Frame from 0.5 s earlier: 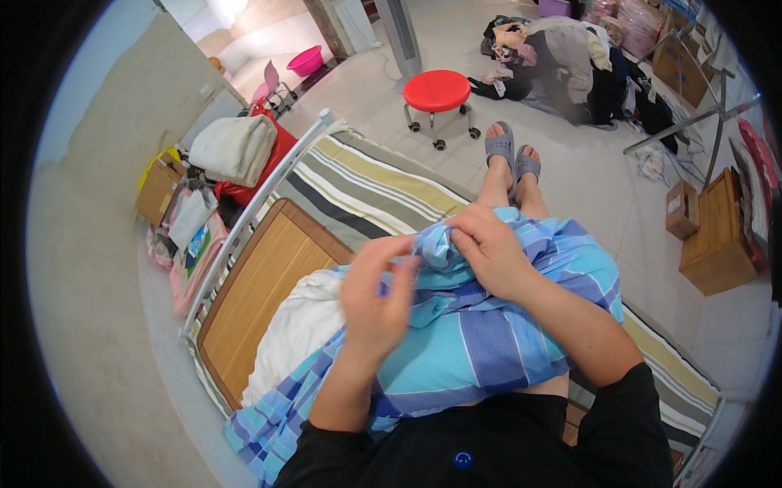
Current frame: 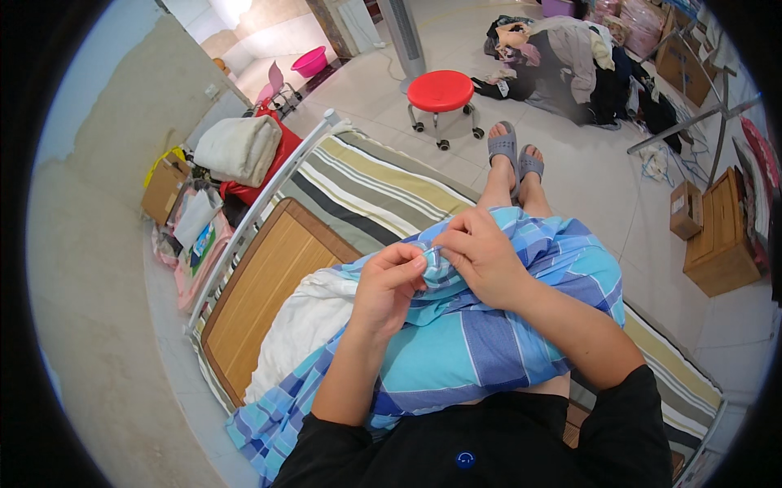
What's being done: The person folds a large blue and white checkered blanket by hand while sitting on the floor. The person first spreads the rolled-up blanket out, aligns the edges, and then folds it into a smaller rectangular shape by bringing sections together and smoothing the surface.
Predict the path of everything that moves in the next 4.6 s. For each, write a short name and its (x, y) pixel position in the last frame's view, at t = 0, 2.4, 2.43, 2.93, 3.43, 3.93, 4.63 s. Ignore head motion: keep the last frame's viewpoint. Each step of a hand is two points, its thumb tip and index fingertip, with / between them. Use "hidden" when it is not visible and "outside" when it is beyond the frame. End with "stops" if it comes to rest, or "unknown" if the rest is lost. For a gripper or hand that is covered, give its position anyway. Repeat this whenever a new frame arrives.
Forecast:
blue checkered blanket cover: (458, 335) (476, 309) (479, 307) (467, 312) (471, 335) (468, 318) (471, 320)
white fluffy blanket: (299, 325) (397, 302) (400, 299) (392, 278) (386, 324) (301, 369) (297, 367)
left hand: (420, 257)/(422, 255) (465, 230)/(473, 202) (461, 218)/(468, 193) (401, 157)/(421, 172) (485, 244)/(480, 224) (421, 217)/(423, 205) (441, 195)/(424, 161)
right hand: (446, 254)/(441, 246) (572, 142)/(558, 135) (576, 143)/(566, 137) (432, 240)/(440, 230) (413, 323)/(414, 320) (502, 174)/(519, 146) (486, 204)/(492, 194)

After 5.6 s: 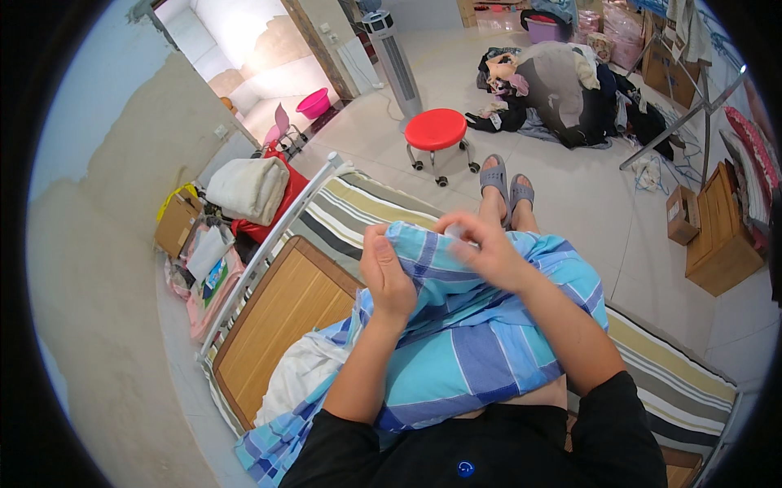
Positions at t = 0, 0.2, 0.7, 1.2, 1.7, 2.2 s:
blue checkered blanket cover: (458, 335) (460, 336) (439, 336) (369, 319) (380, 343) (347, 361)
white fluffy blanket: (301, 368) (301, 368) (291, 376) (276, 322) (296, 335) (296, 335)
left hand: (380, 237)/(401, 234) (420, 240)/(423, 239) (371, 313)/(370, 299) (257, 210)/(245, 200) (363, 262)/(349, 245) (386, 294)/(383, 298)
right hand: (450, 238)/(447, 236) (452, 247)/(447, 236) (481, 200)/(485, 183) (388, 218)/(391, 217) (390, 250)/(395, 237) (400, 293)/(394, 282)

